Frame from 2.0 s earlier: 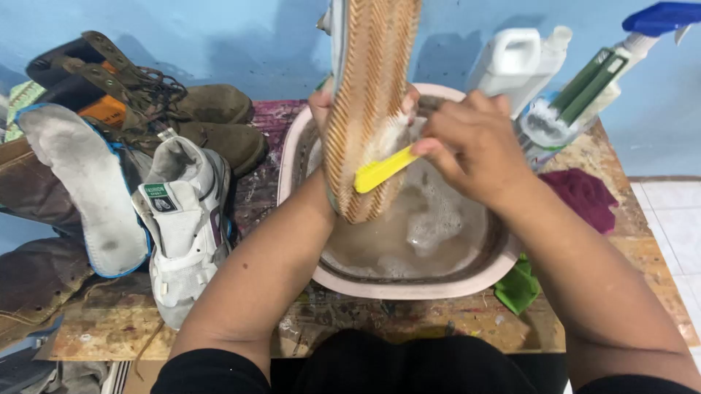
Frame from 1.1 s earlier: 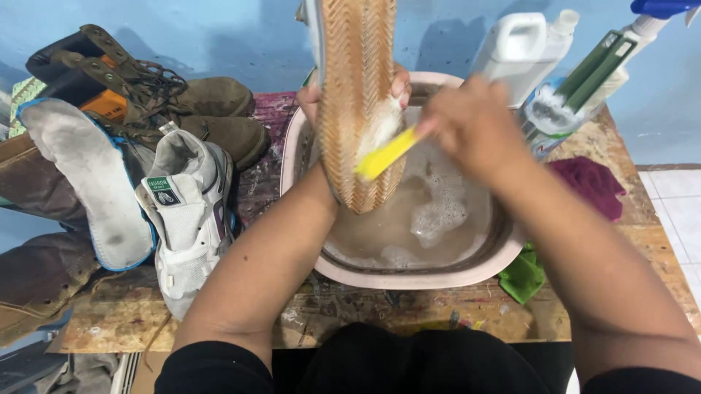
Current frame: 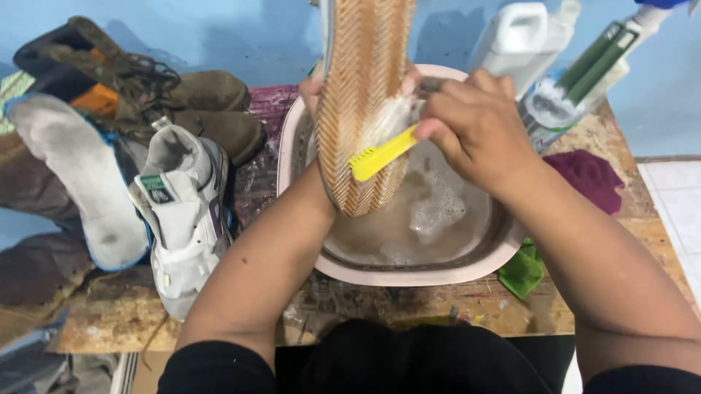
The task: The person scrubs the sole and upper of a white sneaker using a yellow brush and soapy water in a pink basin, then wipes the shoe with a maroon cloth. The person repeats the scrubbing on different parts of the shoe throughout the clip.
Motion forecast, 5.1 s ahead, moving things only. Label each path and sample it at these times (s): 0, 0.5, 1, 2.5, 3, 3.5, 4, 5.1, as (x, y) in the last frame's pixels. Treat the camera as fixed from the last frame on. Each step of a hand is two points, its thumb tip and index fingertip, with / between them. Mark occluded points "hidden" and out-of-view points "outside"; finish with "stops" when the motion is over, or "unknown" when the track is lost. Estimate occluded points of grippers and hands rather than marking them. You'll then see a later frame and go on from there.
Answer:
white sneaker with tan herringbone sole: (364, 88) (356, 82) (365, 78) (351, 69) (363, 72) (372, 73) (376, 82) (364, 80)
yellow brush: (405, 140) (475, 95) (490, 168) (621, 92) (625, 57) (454, 61) (413, 113) (436, 78)
left hand: (320, 79)/(388, 68) (312, 81)/(389, 61) (312, 92)/(399, 70) (306, 83)/(390, 86) (314, 72)/(391, 65) (331, 60)/(398, 65) (328, 63)/(395, 60) (320, 64)/(385, 46)
right hand: (424, 139)/(431, 129) (500, 78)/(501, 93) (501, 154)/(496, 167) (624, 106)/(639, 91) (627, 58)/(640, 48) (432, 74)/(483, 64) (405, 119)/(431, 100) (419, 84)/(467, 77)

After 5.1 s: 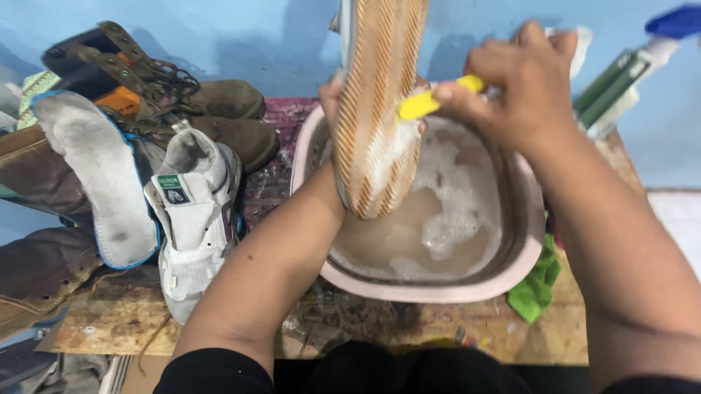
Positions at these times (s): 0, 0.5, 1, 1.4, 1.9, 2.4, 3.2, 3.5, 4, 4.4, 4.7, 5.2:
white sneaker with tan herringbone sole: (380, 92) (362, 91) (368, 91) (370, 87) (378, 87) (407, 96) (421, 97) (434, 107) (411, 99) (415, 100) (420, 101) (429, 103)
yellow brush: (451, 93) (438, 105) (424, 129) (417, 143) (443, 202) (431, 237) (427, 228) (424, 226) (427, 229) (425, 232) (424, 233) (429, 221)
left hand: (339, 75)/(403, 60) (316, 86)/(388, 75) (325, 87)/(396, 73) (331, 87)/(404, 74) (339, 95)/(408, 81) (367, 98)/(439, 82) (376, 108)/(443, 92) (397, 106)/(459, 104) (385, 93)/(435, 92) (385, 96)/(436, 91) (385, 100)/(438, 96) (387, 103)/(454, 96)
right hand: (435, 98)/(481, 93) (425, 105)/(462, 106) (414, 128)/(430, 113) (404, 142)/(423, 129) (441, 233)/(439, 174) (428, 246)/(412, 174) (418, 215)/(418, 174) (414, 197)/(428, 182) (418, 208)/(424, 177) (417, 209)/(419, 174) (415, 209)/(420, 182) (426, 188)/(436, 173)

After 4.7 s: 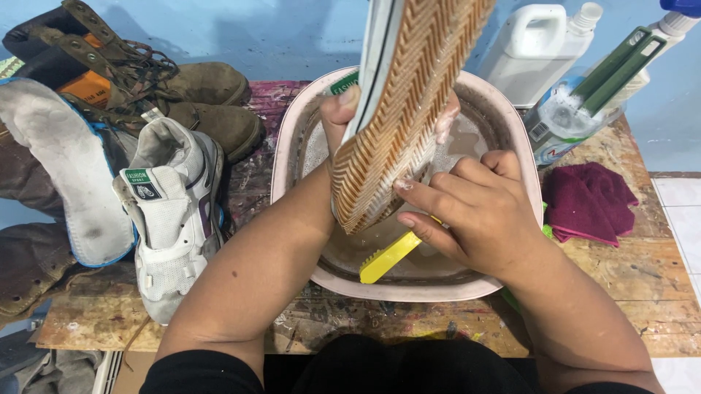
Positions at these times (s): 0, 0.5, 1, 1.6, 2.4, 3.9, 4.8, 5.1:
white sneaker with tan herringbone sole: (403, 94) (414, 96) (400, 87) (325, 74) (329, 124) (307, 114) (314, 109) (306, 112)
yellow brush: (409, 241) (414, 228) (414, 240) (611, 97) (585, 88) (404, 71) (374, 56) (350, 129)
left hand: (364, 92)/(424, 88) (365, 96)/(442, 88) (352, 89)/(431, 84) (282, 75)/(363, 23) (300, 107)/(377, 114) (290, 93)/(347, 118) (271, 167)/(311, 185) (277, 131)/(329, 151)
right hand: (399, 214)/(404, 185) (412, 191)/(423, 174) (405, 208)/(399, 182) (622, 120)/(649, 97) (586, 102)/(607, 103) (415, 49)/(433, 65) (406, 11)/(394, 56) (374, 115)/(366, 115)

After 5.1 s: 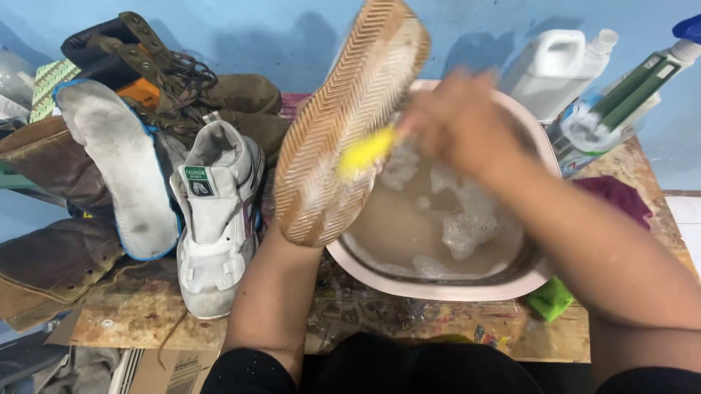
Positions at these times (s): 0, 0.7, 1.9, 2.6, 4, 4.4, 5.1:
white sneaker with tan herringbone sole: (348, 123) (344, 122) (374, 141) (378, 144) (356, 132) (367, 135) (458, 150)
yellow brush: (389, 139) (464, 64) (525, 65) (433, 114) (476, 83) (507, 87) (652, 136)
left hand: (320, 139)/(367, 158) (325, 98)/(382, 121) (334, 132)/(413, 138) (341, 132)/(413, 149) (306, 126)/(399, 155) (304, 135)/(397, 175) (455, 195)/(431, 89)
right hand: (411, 127)/(406, 127) (480, 51)/(483, 65) (528, 67)/(553, 89) (430, 118)/(453, 132) (492, 88)/(496, 112) (515, 86)/(518, 122) (650, 155)/(663, 147)

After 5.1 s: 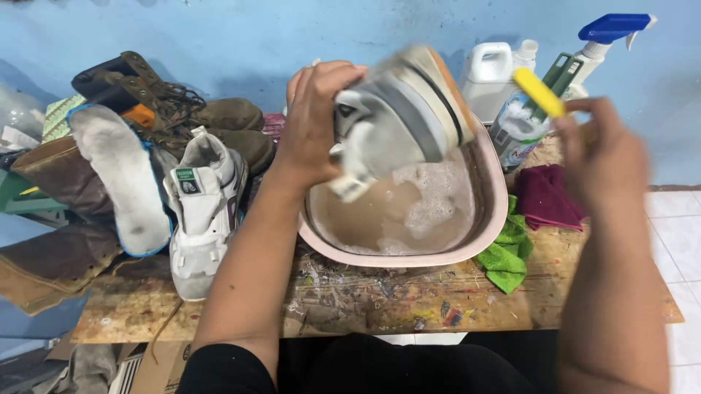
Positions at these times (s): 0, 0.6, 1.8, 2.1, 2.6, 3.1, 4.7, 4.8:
white sneaker with tan herringbone sole: (383, 118) (351, 159) (358, 135) (370, 113) (375, 95) (302, 94) (308, 93) (317, 95)
yellow brush: (554, 107) (553, 100) (473, 130) (424, 134) (420, 106) (569, 110) (511, 105) (511, 105)
maroon cloth: (548, 197) (548, 197) (548, 197) (548, 197) (548, 197) (548, 197) (314, 77) (349, 119)
left hand: (390, 157)/(354, 72) (367, 173)/(347, 123) (384, 121)/(390, 124) (378, 93)/(387, 96) (383, 114)/(393, 86) (302, 97)/(295, 68) (296, 84)/(314, 68) (296, 81)/(308, 81)
right hand: (554, 123)/(565, 116) (553, 105)/(571, 111) (429, 178)/(454, 127) (419, 185)/(412, 146) (407, 157)/(398, 117) (581, 103)/(589, 102) (310, 80)/(314, 55) (328, 133)/(334, 106)

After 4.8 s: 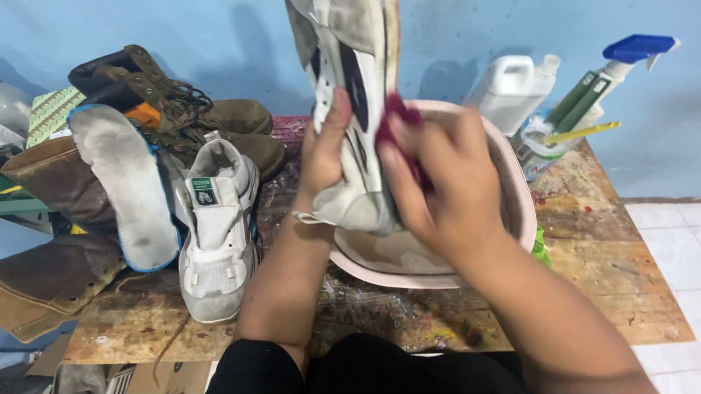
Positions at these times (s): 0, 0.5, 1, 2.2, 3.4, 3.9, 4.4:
white sneaker with tan herringbone sole: (356, 107) (344, 110) (331, 112) (371, 114) stops
yellow brush: (578, 134) (578, 134) (578, 134) (536, 95) (401, 173) (418, 129) (419, 146)
maroon cloth: (401, 137) (468, 227) (599, 258) (554, 218) hidden hidden hidden
left hand: (341, 94)/(342, 91) (315, 89)/(334, 62) (296, 86)/(328, 68) (363, 93)/(390, 100) (365, 103)/(376, 112) (366, 101)/(378, 100) (366, 102)/(381, 105)
right hand: (388, 155)/(397, 126) (450, 237)/(467, 196) (657, 249)/(625, 243) (552, 110)/(544, 110) (413, 153)/(424, 139) (425, 121)/(441, 122) (429, 139)/(446, 131)

